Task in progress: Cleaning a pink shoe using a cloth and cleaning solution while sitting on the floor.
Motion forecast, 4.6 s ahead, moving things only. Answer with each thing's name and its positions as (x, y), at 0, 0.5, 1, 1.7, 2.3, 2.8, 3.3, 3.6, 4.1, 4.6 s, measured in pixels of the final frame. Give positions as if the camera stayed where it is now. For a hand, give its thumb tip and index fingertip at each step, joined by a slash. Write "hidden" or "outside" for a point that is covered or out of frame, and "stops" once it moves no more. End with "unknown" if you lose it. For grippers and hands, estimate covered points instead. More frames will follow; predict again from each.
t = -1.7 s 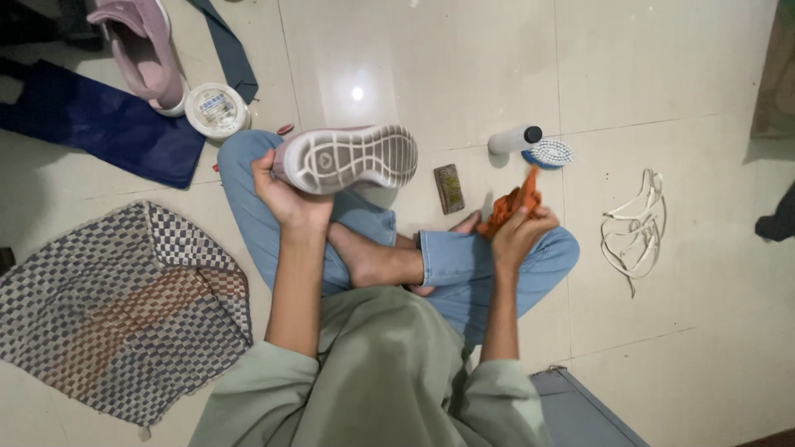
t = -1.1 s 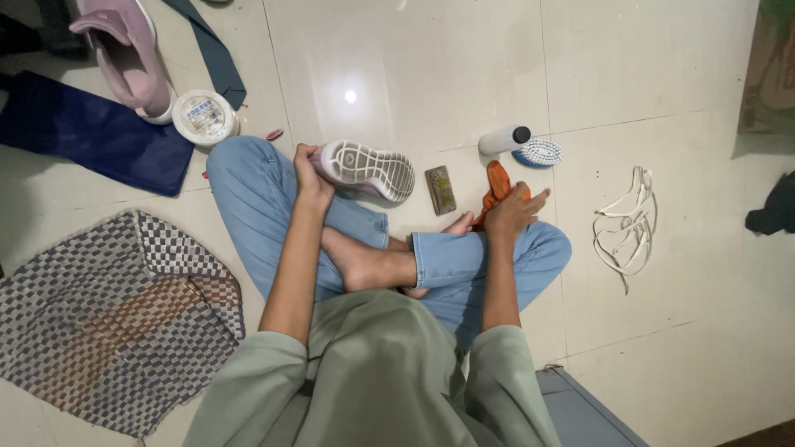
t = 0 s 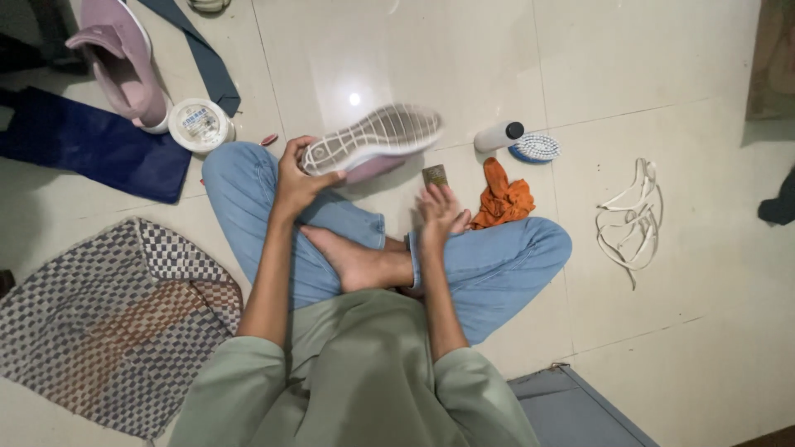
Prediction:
pink sneaker with white sole: (370, 143) (378, 139) (359, 123) (376, 149) stops
orange cloth: (503, 199) (503, 199) (503, 199) (503, 199) (503, 199) (503, 199) (503, 199) (503, 199) (527, 190) (524, 196)
white bottle with black cap: (498, 137) (498, 137) (498, 137) (498, 137) (496, 160) (488, 187) (510, 206) (520, 223) (530, 243) (513, 254)
left hand: (343, 174)/(312, 136) (351, 176)/(318, 146) (332, 168)/(292, 132) (351, 180)/(329, 135) (355, 177)/(326, 129) (353, 176)/(322, 128) (356, 175)/(319, 128) (356, 159)/(306, 121) (510, 210)/(520, 183) (471, 187)/(486, 179)
right hand: (423, 203)/(444, 187) (390, 169)/(397, 164) (384, 144)/(371, 138) (475, 169)/(528, 159) (507, 157)/(494, 159) (491, 188)/(488, 181) (514, 207)/(507, 200) (523, 229)/(511, 215) (508, 260)/(515, 240) (490, 266)/(499, 246)

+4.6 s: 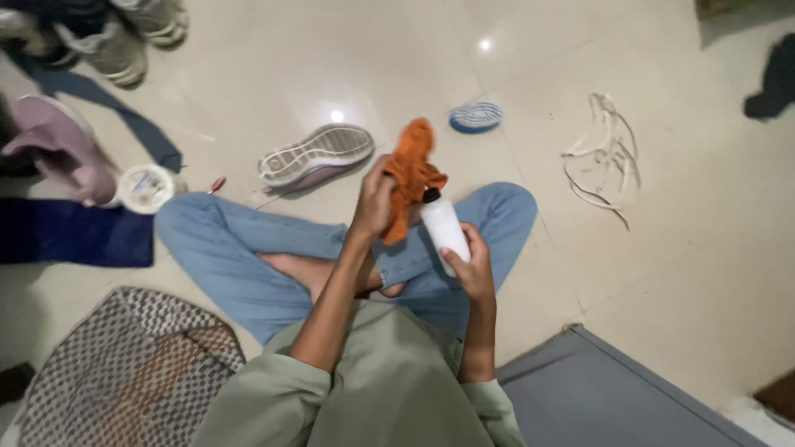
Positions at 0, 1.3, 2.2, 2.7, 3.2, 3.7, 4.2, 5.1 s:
orange cloth: (410, 176) (19, 359) (234, 283) (250, 278) (183, 352) (155, 393) (182, 375) (91, 267)
white bottle with black cap: (445, 232) (168, 353) (301, 300) (368, 255) (318, 263) (285, 284) (291, 253) (370, 201)
left hand: (396, 177)/(409, 166) (22, 317)/(81, 327) (246, 252)/(277, 243) (226, 262)/(245, 248) (161, 335)/(183, 315) (116, 376)/(139, 348) (145, 371)/(166, 342) (98, 282)/(87, 288)
right hand: (444, 248)/(450, 226) (403, 286)/(371, 241) (287, 336)/(325, 254) (357, 256)/(395, 218) (289, 280)/(316, 237) (294, 279)/(273, 267) (299, 255)/(298, 228) (363, 209)/(402, 177)

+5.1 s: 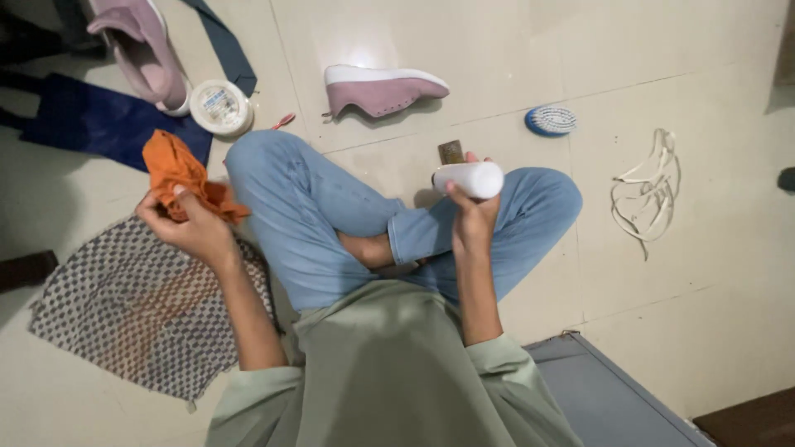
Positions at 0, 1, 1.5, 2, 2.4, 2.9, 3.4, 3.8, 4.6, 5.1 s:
orange cloth: (184, 178) (217, 220) stops
white bottle with black cap: (467, 180) (444, 194) (452, 191) (465, 192) (440, 188) (454, 189) (453, 191) (462, 199) (443, 202) (443, 204)
left hand: (177, 193)/(168, 196) (344, 153)/(340, 153) stops
right hand: (449, 185)/(486, 162) (465, 185)/(442, 177) (455, 192)/(447, 173) (431, 195)/(471, 169) (468, 181)/(433, 175) (471, 185)/(454, 174) (482, 186)/(445, 175) (484, 191)/(438, 177) (465, 190)/(453, 178) (467, 189)/(450, 174)

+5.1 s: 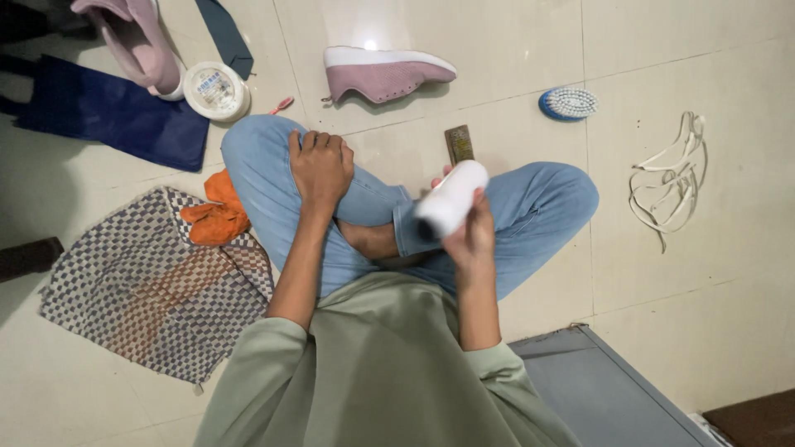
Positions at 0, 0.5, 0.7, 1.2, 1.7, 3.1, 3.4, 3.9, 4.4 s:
white bottle with black cap: (451, 200) (430, 197) (443, 206) (438, 198) (441, 203) (422, 198) (439, 208) (435, 211) (424, 210)
right hand: (476, 185)/(459, 168) (440, 198)/(477, 173) (459, 196)/(467, 177) (446, 197)/(501, 173) (461, 197)/(474, 186) (438, 204)/(487, 176) (469, 181)/(443, 173) (457, 185)/(458, 171) (454, 185)/(465, 172)

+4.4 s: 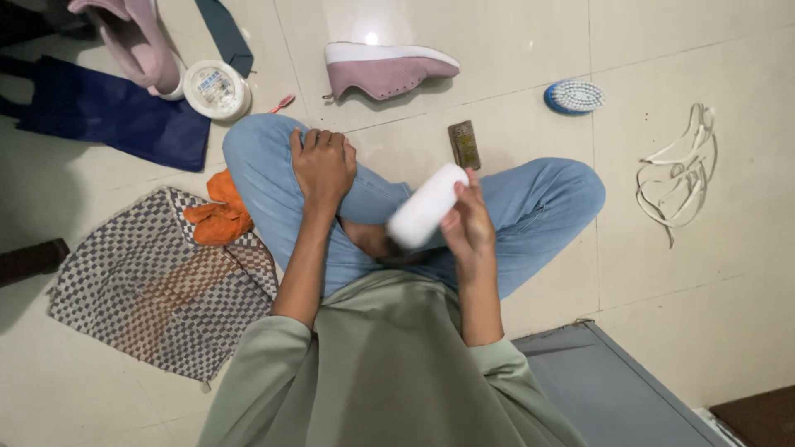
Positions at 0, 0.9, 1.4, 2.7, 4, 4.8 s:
white bottle with black cap: (427, 207) (415, 199) (412, 204) (415, 152) (435, 172) (447, 180)
left hand: (346, 140)/(341, 141) (344, 139)/(340, 141) (344, 139)/(341, 140) (364, 150)/(365, 146) (360, 146)/(354, 145) (359, 145)/(351, 145)
right hand: (457, 182)/(469, 168) (448, 188)/(492, 170) (448, 188)/(491, 168) (439, 173)/(435, 169) (425, 186)/(472, 159) (441, 187)/(496, 157)

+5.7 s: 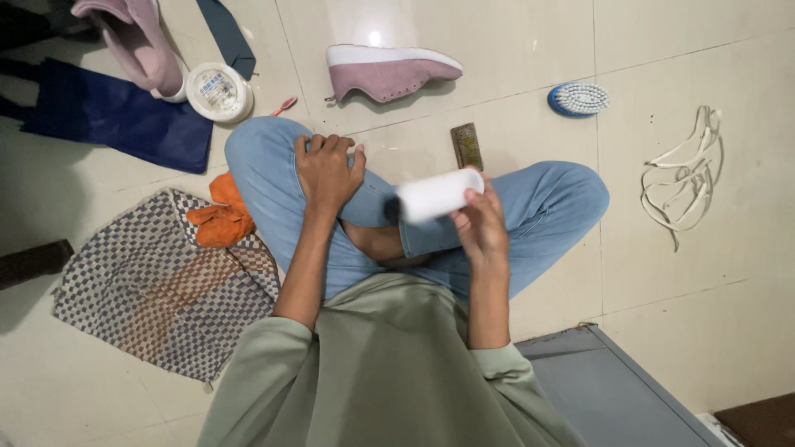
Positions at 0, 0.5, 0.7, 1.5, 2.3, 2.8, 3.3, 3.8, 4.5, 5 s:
white bottle with black cap: (437, 196) (442, 199) (428, 197) (399, 197) (352, 194) (362, 205) (359, 192) (363, 194) (381, 251) (404, 234)
left hand: (361, 147)/(352, 147) (360, 150)/(351, 149) (361, 148)/(353, 148) (385, 212)/(375, 177) (328, 214)/(321, 181) (340, 214)/(324, 179) (362, 207)/(330, 175) (359, 212)/(334, 179) (339, 242)/(359, 205) (394, 246)/(376, 202)
right hand: (467, 190)/(471, 170) (473, 185)/(470, 172) (460, 189)/(471, 174) (441, 198)/(448, 172) (549, 192)/(595, 182) stops

